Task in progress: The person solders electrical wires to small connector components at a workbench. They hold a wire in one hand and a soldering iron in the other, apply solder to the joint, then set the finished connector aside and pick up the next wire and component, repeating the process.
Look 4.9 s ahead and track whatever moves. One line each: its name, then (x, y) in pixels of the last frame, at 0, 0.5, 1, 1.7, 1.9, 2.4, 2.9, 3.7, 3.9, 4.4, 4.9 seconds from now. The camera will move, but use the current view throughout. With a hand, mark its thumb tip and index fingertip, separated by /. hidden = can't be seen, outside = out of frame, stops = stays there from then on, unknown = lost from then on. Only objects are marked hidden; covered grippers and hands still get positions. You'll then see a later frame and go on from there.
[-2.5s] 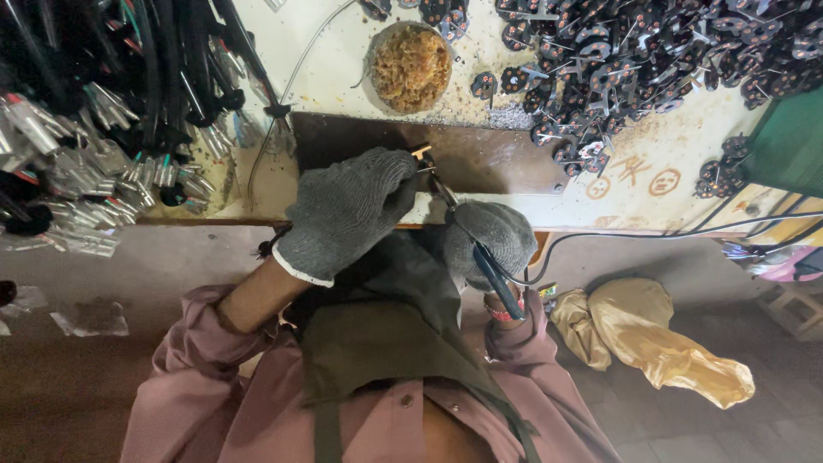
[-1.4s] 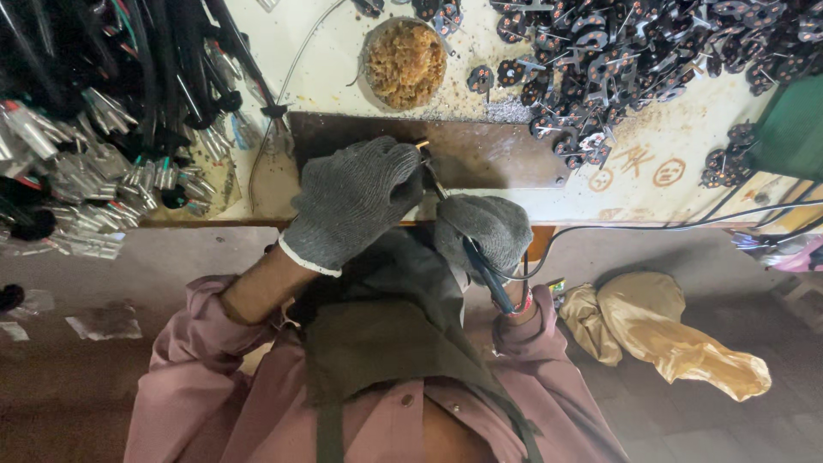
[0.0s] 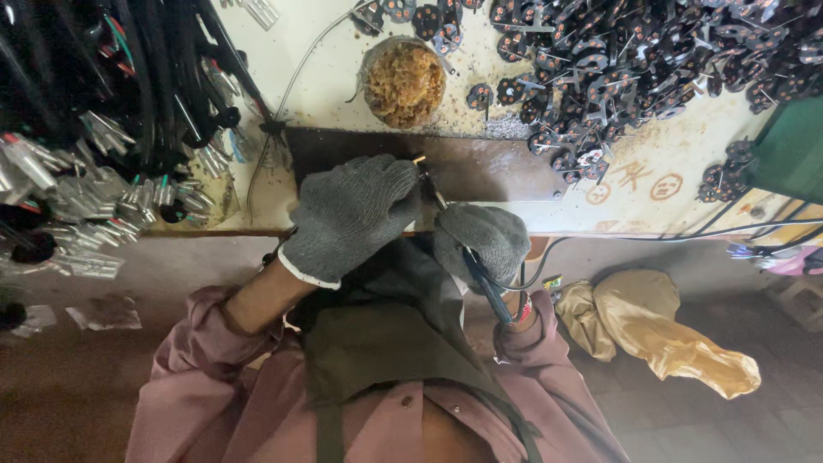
blue-handled soldering iron: (472, 261) (589, 286) (497, 240) (450, 264) (486, 242) (488, 229) (500, 230) (503, 225) (514, 237) (492, 236) (479, 227)
black sleeved cable with red and green wires: (274, 255) (259, 256) (278, 254) (285, 253) (293, 247) (433, 204) (434, 196) (433, 197) (389, 171) (393, 194) (425, 197)
round black connector with brass tab: (419, 166) (407, 165) (428, 168) (431, 167) (431, 166) (421, 155) (423, 154) (427, 160) (375, 131) (380, 142) (429, 173)
left hand: (412, 202)/(406, 182) (403, 185)/(394, 184) (423, 195)/(410, 187) (425, 181)/(411, 181) (431, 183)/(413, 177) (414, 209)/(415, 193) (414, 204)/(410, 194) (420, 207)/(415, 197) (382, 175)/(371, 168) (386, 184)/(381, 173) (410, 201)/(415, 182)
right hand: (440, 232)/(450, 220) (549, 250)/(556, 250) (489, 208)/(484, 214) (430, 235)/(440, 225) (481, 224)/(475, 206) (510, 209)/(486, 186) (467, 216)/(494, 188) (441, 209)/(491, 181) (456, 200)/(507, 186) (437, 205)/(469, 184) (437, 199)/(454, 177)

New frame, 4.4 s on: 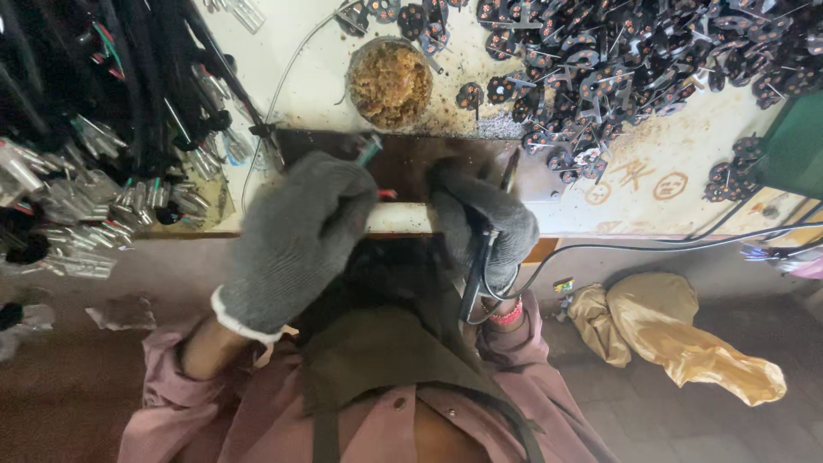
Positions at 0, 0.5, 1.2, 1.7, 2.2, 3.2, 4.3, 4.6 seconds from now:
blue-handled soldering iron: (489, 237) (475, 227) (469, 227) (479, 261) stops
black sleeved cable with red and green wires: (383, 194) (420, 197) (268, 246) (270, 245) (278, 251) (271, 247) (278, 251) (278, 252)
round black connector with brass tab: (369, 143) (423, 174) (425, 177) stops
left hand: (376, 184)/(371, 174) (404, 202)/(410, 182) (416, 196)/(409, 184) (416, 199)/(408, 183) (423, 216)/(414, 191) (419, 194)/(410, 184) (423, 205)/(418, 187) (426, 210)/(415, 190)
right hand: (434, 205)/(465, 184) (433, 199)/(449, 177) (423, 206)/(445, 176) (452, 249)/(463, 225) (443, 248)/(453, 232) (442, 244)/(456, 228) (440, 241)/(455, 228) (443, 238)/(454, 228)

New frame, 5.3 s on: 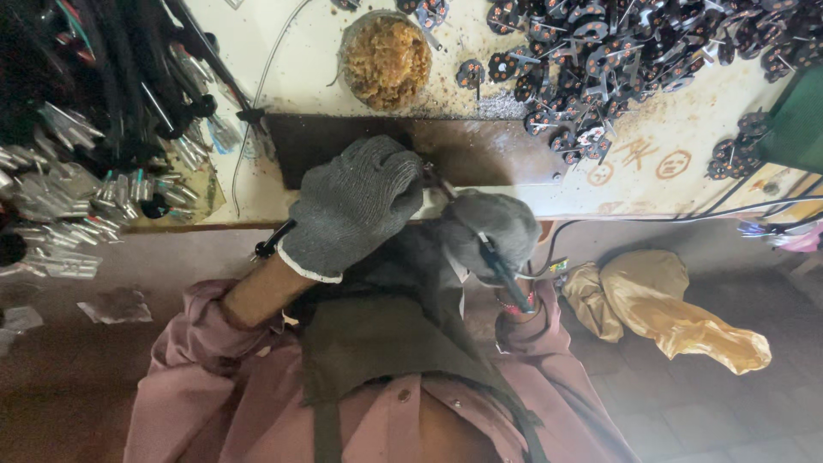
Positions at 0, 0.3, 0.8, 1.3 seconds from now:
blue-handled soldering iron: (486, 244) (517, 262) (504, 207) (535, 216)
black sleeved cable with red and green wires: (273, 242) (244, 248) (248, 241) (260, 239)
round black connector with brass tab: (427, 168) (387, 153) (397, 150) (419, 158)
round black connector with copper contacts: (469, 75) (469, 75) (474, 143) (476, 127)
left hand: (418, 188)/(412, 172) (382, 168)/(375, 159) (386, 166)/(383, 157) (408, 176)/(407, 160)
right hand: (467, 222)/(472, 207) (524, 208)/(511, 206) (477, 165)/(484, 143) (483, 178)/(492, 165)

